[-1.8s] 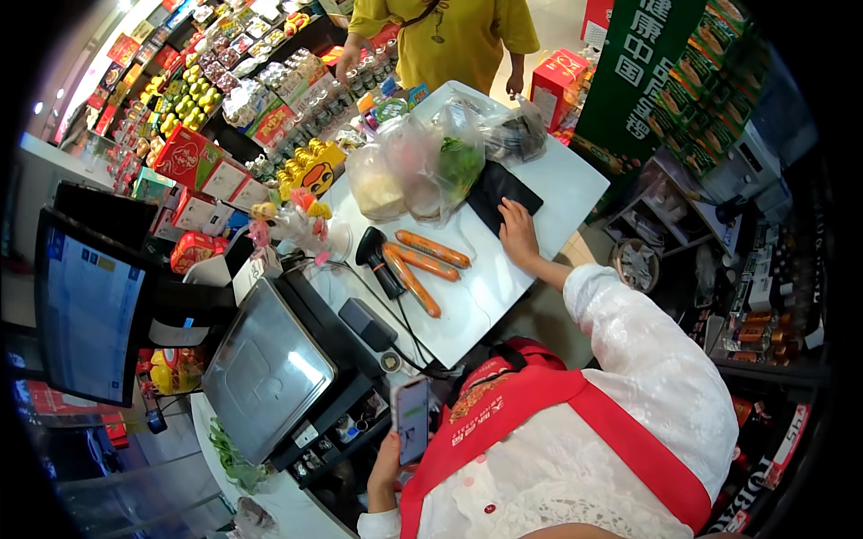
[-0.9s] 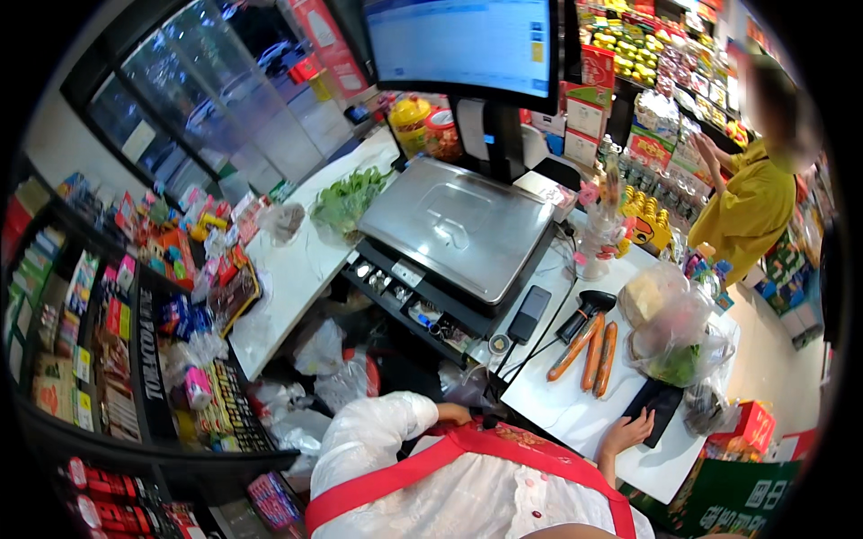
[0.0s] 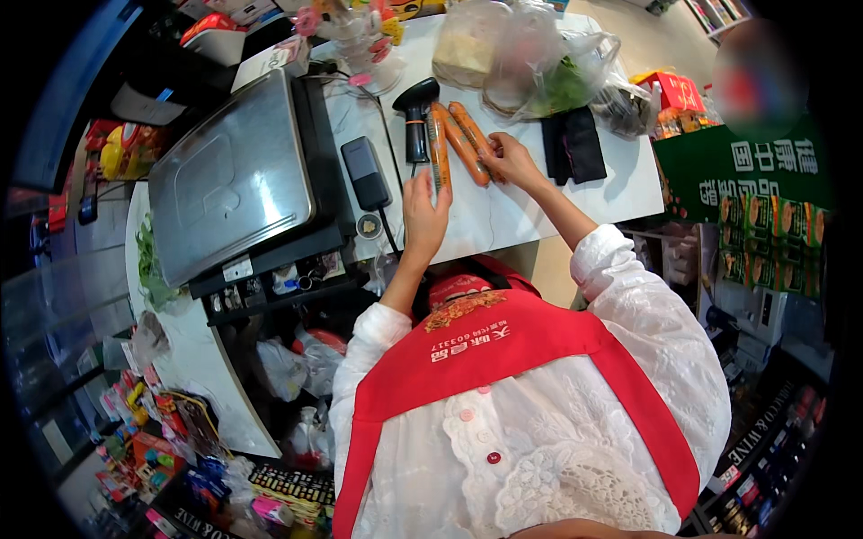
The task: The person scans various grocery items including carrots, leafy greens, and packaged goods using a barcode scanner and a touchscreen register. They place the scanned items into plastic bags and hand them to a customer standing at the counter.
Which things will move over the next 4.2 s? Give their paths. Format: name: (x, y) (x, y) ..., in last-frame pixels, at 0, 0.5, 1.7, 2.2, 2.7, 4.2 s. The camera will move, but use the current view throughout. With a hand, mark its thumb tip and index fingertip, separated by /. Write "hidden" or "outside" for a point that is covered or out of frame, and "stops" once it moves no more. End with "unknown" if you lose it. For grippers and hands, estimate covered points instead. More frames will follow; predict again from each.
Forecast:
orange packaged sausage: (440, 151) (441, 153) (361, 192) (388, 189) (401, 185) (402, 149)
orange packaged sausage: (461, 146) (459, 147) hidden (455, 149) (455, 149) (452, 129)
black handheld barcode scanner: (415, 113) (415, 113) (451, 134) (475, 239) (485, 234) (412, 159)
left hand: (446, 191)/(428, 172) (454, 181)/(434, 167) (341, 211)/(370, 195) (367, 200)/(390, 196) (378, 198)/(398, 190) (414, 163)/(401, 148)
right hand: (480, 156)/(489, 140) (475, 163)/(484, 153) (474, 172)/(438, 156) (520, 273)/(483, 245) (526, 270)/(491, 242) (462, 173)/(466, 128)

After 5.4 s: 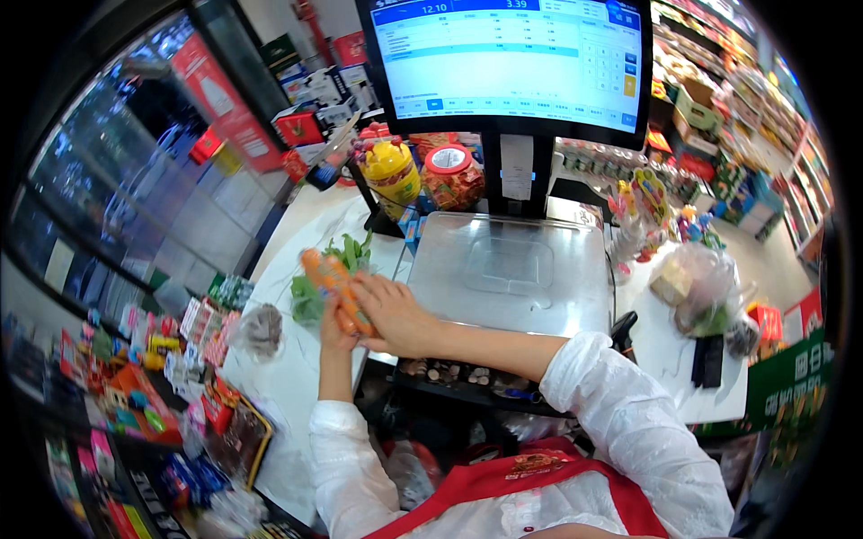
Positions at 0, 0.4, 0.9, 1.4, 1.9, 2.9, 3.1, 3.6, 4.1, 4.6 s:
orange packaged sausage: (330, 292) (277, 349) (304, 349) (308, 336) stops
orange packaged sausage: (338, 290) (283, 345) (305, 339) (312, 327) stops
orange packaged sausage: (347, 286) (285, 340) (299, 332) (315, 318) stops
plastic bag of pale tofu: (670, 282) (670, 282) (670, 282) (670, 282) (670, 282) (676, 283) (661, 280) (654, 253) (514, 269) (510, 268)
left hand: (335, 292)/(345, 278) (289, 336)/(295, 339) (311, 321)/(293, 320) (278, 313)/(275, 302) (253, 300)/(242, 291) (683, 273)/(681, 267) (677, 260)/(671, 262) (667, 195)/(660, 211) (494, 225)/(499, 186) (398, 242)/(392, 205)
right hand: (369, 340)/(357, 283) (390, 337)/(377, 301) (407, 358)/(386, 335) (458, 364)/(438, 335) (638, 317)/(638, 298) (707, 296)/(714, 276) (709, 297)/(716, 278) (738, 282)/(740, 268) (598, 240)/(592, 223) (522, 137)/(527, 91)

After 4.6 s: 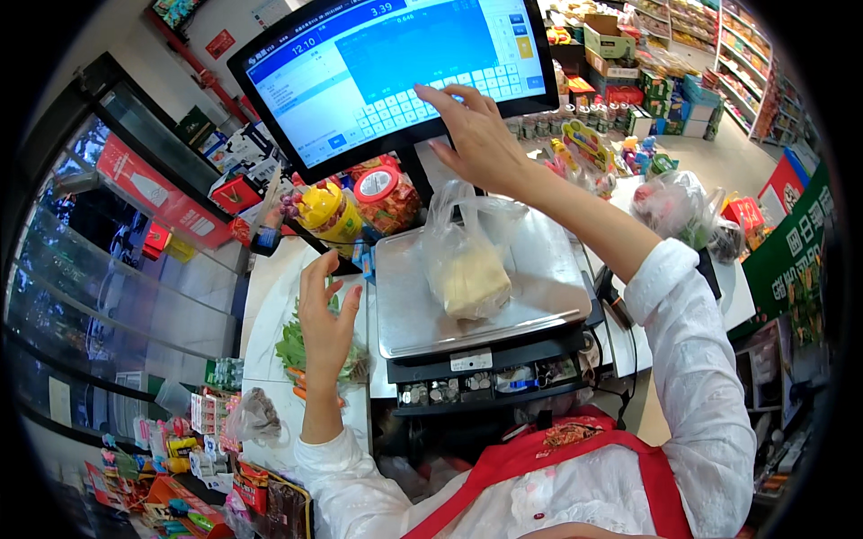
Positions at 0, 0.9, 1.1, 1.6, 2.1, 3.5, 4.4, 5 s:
plastic bag of pale tofu: (468, 269) (468, 269) (468, 269) (412, 308) (343, 295) hidden (350, 262) (350, 262)
plastic bag of leafy greens: (693, 229) hidden hidden hidden hidden (737, 243) (501, 262) (494, 258)
left hand: (354, 287)/(336, 253) (432, 275)/(395, 216) (467, 285)/(416, 214) (408, 259)/(402, 253) (322, 291)/(309, 277) (702, 228)/(702, 222) (484, 319)/(485, 301) (449, 304)/(454, 292)
right hand: (437, 141)/(425, 94) (415, 106)/(401, 67) (473, 214)/(469, 169) (415, 269)/(391, 268) (517, 276)/(506, 267) (757, 193)/(747, 197) (546, 228)/(542, 216) (497, 114)/(492, 91)

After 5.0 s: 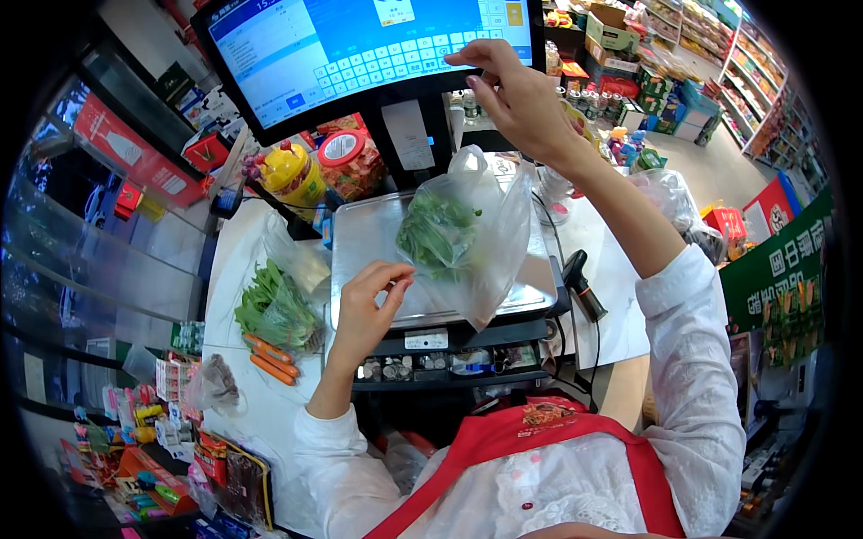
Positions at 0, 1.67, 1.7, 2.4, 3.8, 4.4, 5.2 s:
plastic bag of leafy greens: (456, 236) (437, 291) (437, 290) (424, 290) (378, 274) (348, 351) (286, 299)
left hand: (402, 282)/(410, 270) (331, 269)/(341, 210) (328, 275)/(336, 216) (343, 319)/(338, 258) (307, 336)/(226, 268) (271, 368)/(247, 314) (244, 290)/(240, 274)
right hand: (474, 80)/(471, 55) (558, 347)/(556, 331) (555, 348)/(554, 332) (543, 338)/(536, 286) (489, 268)/(475, 252) (424, 316)/(403, 290) (420, 342)/(428, 324)

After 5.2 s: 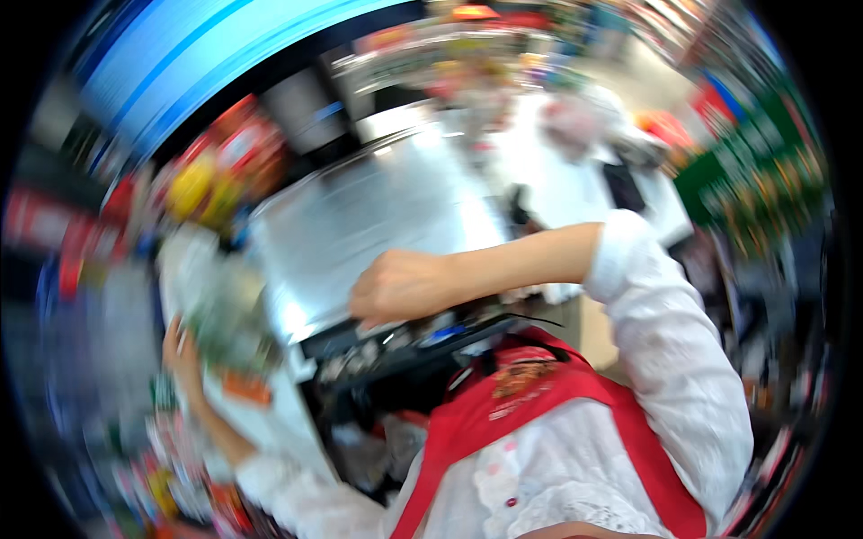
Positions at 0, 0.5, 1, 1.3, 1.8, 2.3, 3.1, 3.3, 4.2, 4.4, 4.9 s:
plastic bag of tomatoes: (573, 121) (573, 121) (573, 121) (573, 121) (564, 132) (593, 140) (586, 136) (589, 138) (388, 198) (372, 206) (370, 194)
translucent plastic bag with brownish item: (578, 144) (578, 144) (578, 144) (580, 145) (588, 140) (588, 160) (576, 184) (576, 188) (577, 198) stops
left hand: (187, 330)/(179, 315) (319, 252)/(327, 217) (598, 117)/(602, 85) (569, 126)/(573, 119) (582, 124)/(596, 117) (598, 151)/(595, 126) (584, 200)/(591, 190) (593, 210)/(598, 193) (372, 241)/(329, 228) (378, 249)/(310, 231) (393, 236)/(316, 186)
right hand: (374, 330)/(377, 309) (616, 198)/(621, 184) (611, 218)/(611, 196) (613, 216)/(614, 196) (576, 131)/(565, 118) (607, 96)/(598, 102) (597, 164)/(590, 144) (612, 140)/(602, 126) (363, 84)/(341, 91) (378, 115)/(351, 120) (352, 49)/(319, 12)

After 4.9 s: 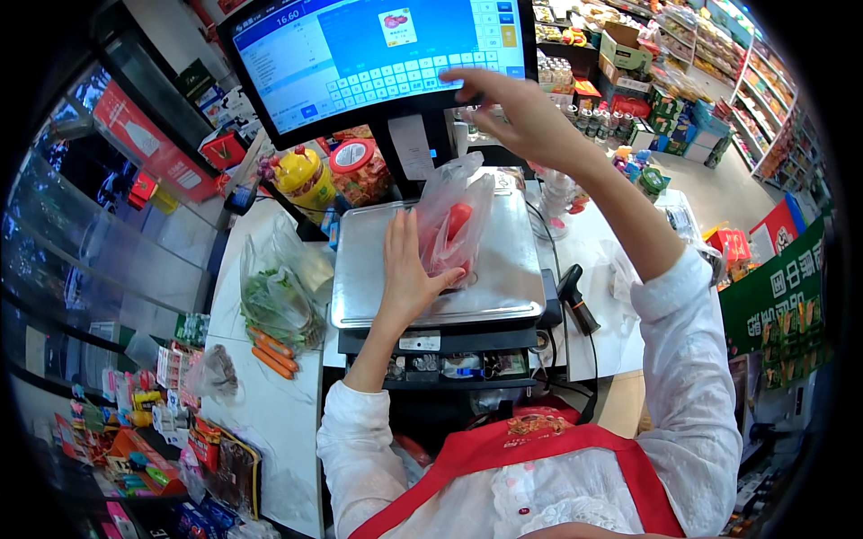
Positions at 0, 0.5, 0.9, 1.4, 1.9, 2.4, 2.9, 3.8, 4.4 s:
plastic bag of tomatoes: (452, 232) (452, 244) (443, 242) (381, 310) (260, 371) (272, 380) stops
glass jar with green lid: (651, 183) (651, 183) (651, 183) (651, 183) (651, 183) (651, 183) (648, 193) (662, 241) (562, 270)
left hand: (458, 271)/(412, 210) (444, 281)/(397, 223) (462, 269)/(421, 211) (362, 273)/(365, 258) (228, 362)/(238, 365) (239, 333)/(234, 340) (203, 311)/(193, 312) (631, 222)/(664, 234) (562, 281)/(527, 244)
right hand: (467, 118)/(449, 80) (431, 79)/(431, 54) (453, 216)/(450, 201) (365, 267)/(332, 242) (454, 256)/(436, 245) (591, 246)/(587, 239) (640, 191)/(652, 166) (701, 235)/(655, 185) (578, 231)/(566, 180)

